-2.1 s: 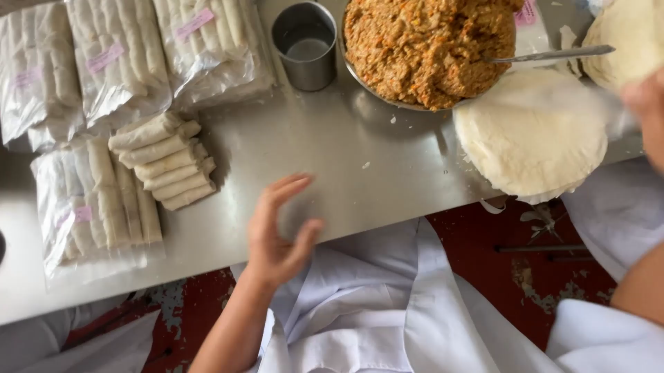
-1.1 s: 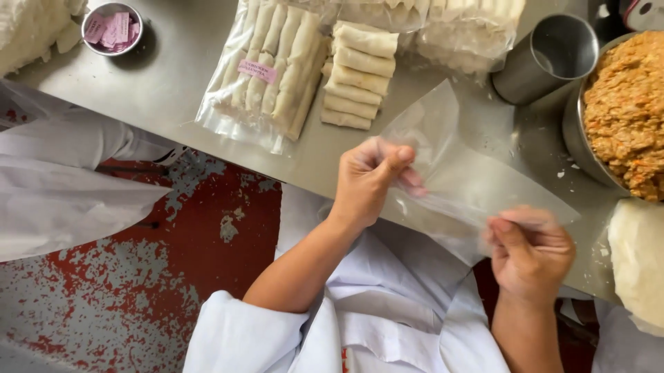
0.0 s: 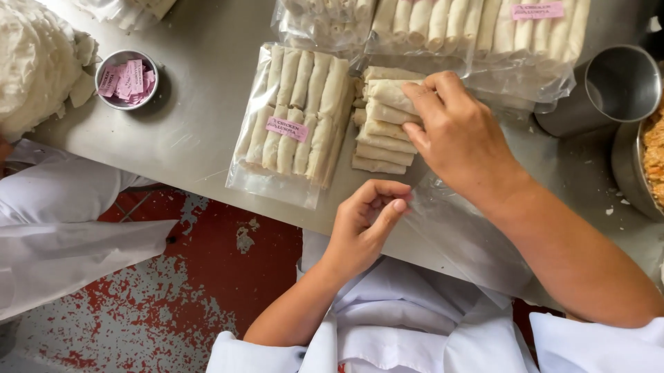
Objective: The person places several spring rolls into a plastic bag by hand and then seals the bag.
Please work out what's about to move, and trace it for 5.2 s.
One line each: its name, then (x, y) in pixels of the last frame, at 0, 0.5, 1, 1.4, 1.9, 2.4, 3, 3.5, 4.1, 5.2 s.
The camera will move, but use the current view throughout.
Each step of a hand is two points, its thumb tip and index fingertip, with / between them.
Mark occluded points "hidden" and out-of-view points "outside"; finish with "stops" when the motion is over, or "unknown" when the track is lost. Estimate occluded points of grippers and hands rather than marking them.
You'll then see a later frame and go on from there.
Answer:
bunch of spring rolls: (394, 98) (429, 179) (402, 192) (378, 192) (389, 197) (374, 195) (362, 192) (375, 187) (402, 192) (594, 277)
left hand: (403, 202)/(406, 193) (423, 194)/(422, 144) (423, 204)/(408, 151) (373, 171)/(383, 148) (409, 195)/(403, 156) (378, 187)/(376, 155) (366, 185)/(362, 156) (376, 180)/(374, 145) (408, 200)/(399, 159) (617, 312)/(620, 246)
right hand: (416, 126)/(407, 88) (443, 208)/(453, 187) (410, 225)/(422, 188) (442, 94)/(426, 95) (419, 221)/(415, 200) (429, 156)/(423, 146) (435, 127)/(431, 112) (430, 113)/(426, 90) (442, 199)/(444, 187) outside/(592, 230)

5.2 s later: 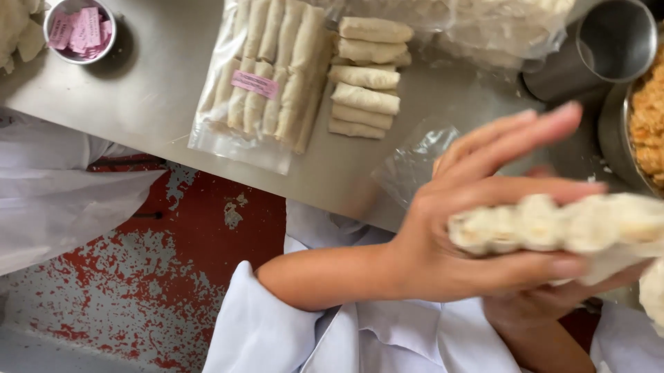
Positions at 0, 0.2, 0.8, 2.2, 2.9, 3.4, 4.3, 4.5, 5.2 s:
clear plastic bag: (420, 166) (420, 166) (449, 183) (459, 181) (487, 136) (543, 138) (505, 173) (468, 197) (453, 196)
bunch of spring rolls: (560, 230) (643, 232) (541, 254) (484, 220) (489, 173) (544, 119) (483, 134) (446, 167) (428, 160)
left hand: (577, 261)/(584, 189) (565, 263)/(555, 215) (494, 232)/(508, 234) (545, 272)/(566, 244) (552, 260)/(593, 237) (568, 282)/(637, 272) (516, 313)/(567, 318) (449, 184)/(475, 156) (437, 205)/(450, 177)
right hand: (632, 272)/(566, 186) (627, 281)/outside (538, 290)/(588, 253) (529, 259)/(540, 221) (535, 200)/(594, 149) (536, 178)/(658, 132) (497, 187)/(533, 118) (432, 206)/(443, 147) (445, 84)/(424, 71)

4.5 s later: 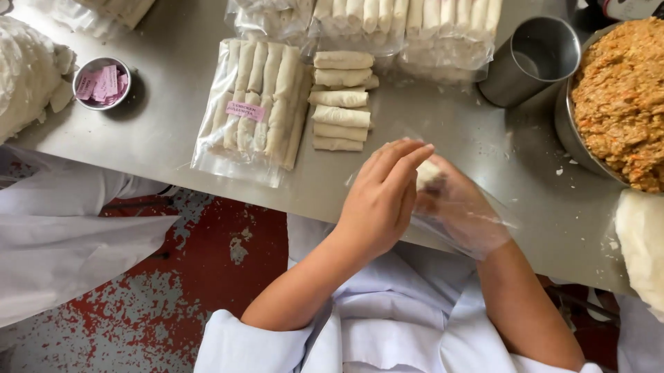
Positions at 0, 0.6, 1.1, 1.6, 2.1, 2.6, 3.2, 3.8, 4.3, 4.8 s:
clear plastic bag: (451, 202) (438, 202) (439, 199) (439, 199) (445, 193) (424, 185) (442, 188) (428, 188) (433, 192) (473, 197)
bunch of spring rolls: (425, 174) (408, 169) (408, 176) (408, 176) (409, 170) (400, 176) (413, 172) (425, 166) (432, 173) (449, 176)
single spring roll: (343, 60) (343, 60) (360, 93) (531, 119) (537, 54) (626, 214) (454, 163) (471, 184) (475, 173) (491, 174)
left hand: (421, 181)/(438, 154) (414, 202)/(422, 176) (356, 173)/(314, 114) (403, 196)/(395, 161) (415, 204)/(426, 193) (469, 222)/(482, 210) (453, 243)/(450, 199) (452, 226)/(482, 191) (427, 217)/(449, 182) (476, 256)/(486, 252)
right hand: (412, 206)/(418, 156) (407, 98)/(389, 90) (382, 115)/(381, 98) (554, 119)/(555, 99) (549, 40)/(557, 49) (637, 256)/(638, 247) (491, 192)/(503, 200) (469, 244)/(476, 256) (482, 241)/(481, 223) (540, 235)/(550, 240)

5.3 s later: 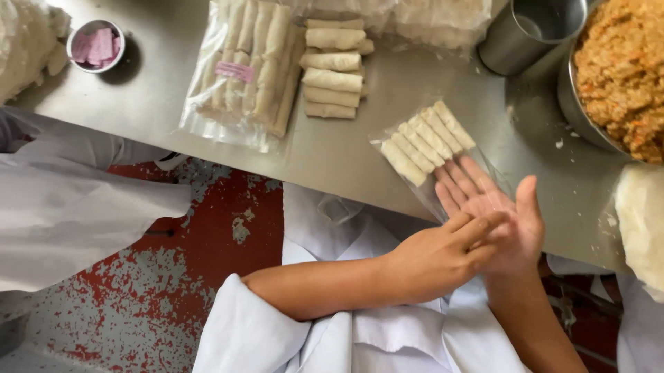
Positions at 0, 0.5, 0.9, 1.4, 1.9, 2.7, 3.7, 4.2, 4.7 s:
clear plastic bag: (446, 166) (408, 160) stops
bunch of spring rolls: (423, 145) (410, 150) stops
single spring roll: (454, 124) hidden hidden hidden hidden hidden (436, 116) stops
bunch of spring rolls: hidden (323, 53) (331, 69) (324, 74) (326, 48) (359, 112) (311, 106) (312, 127) (297, 139)
left hand: (477, 249)/(503, 234) (375, 168)/(380, 146) (342, 143)/(347, 120) (329, 116)/(335, 95) (325, 124)/(334, 98) (357, 115)/(377, 90) (305, 91)/(336, 76) (308, 109)/(328, 96) (290, 124)/(311, 111)
right hand: (532, 175)/(461, 160) (387, 104)/(388, 71) (359, 68)/(353, 60) (349, 82)/(340, 68) (348, 76)/(342, 51) (393, 118)/(398, 99) (347, 97)/(331, 78) (372, 86)/(354, 73) (366, 28)/(353, 15)

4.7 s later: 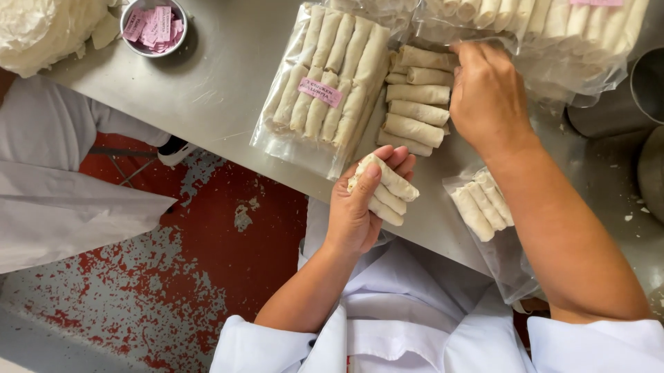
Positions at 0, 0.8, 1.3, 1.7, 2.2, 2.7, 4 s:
bunch of spring rolls: (384, 191) (394, 188) (422, 187) (434, 192) (429, 208) (389, 207) (474, 198)
left hand: (373, 168)/(391, 152) (391, 169)/(402, 145) (429, 181)/(437, 158) (433, 181)/(442, 153) (451, 208)/(444, 168) (390, 197)/(394, 168) (475, 193)/(477, 174)
right hand: (462, 68)/(450, 50) (428, 75)/(420, 62) (447, 175)/(446, 148) (445, 201)/(459, 155) (471, 201)/(443, 187) (463, 100)/(451, 76) (511, 213)/(519, 185)

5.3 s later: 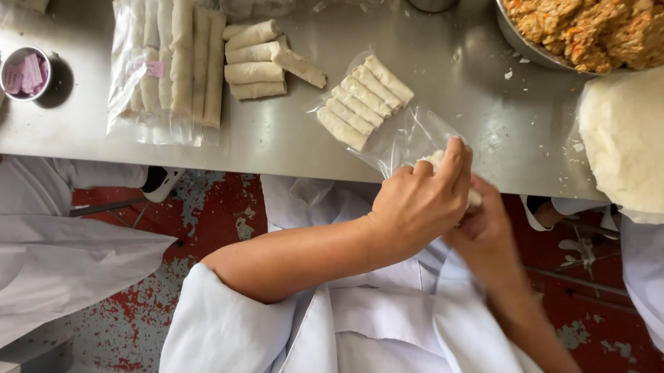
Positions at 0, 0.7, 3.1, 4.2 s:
clear plastic bag: (389, 124) (382, 115) (391, 89) (397, 101)
bunch of spring rolls: (360, 106) (361, 102) (362, 92) (367, 84)
single spring roll: (389, 79) (389, 79) (387, 64) (401, 64)
bunch of spring rolls: (446, 176) (402, 141) (402, 110) (394, 128)
single spring roll: (300, 65) (300, 65) (488, 179) (449, 132)
left hand: (448, 178)/(462, 148) (468, 185)/(488, 155) (445, 140)/(450, 152) (446, 134)/(477, 92)
right hand: (441, 225)/(465, 178) (434, 148)/(435, 111) (516, 186)/(532, 185) (468, 143)/(460, 131)

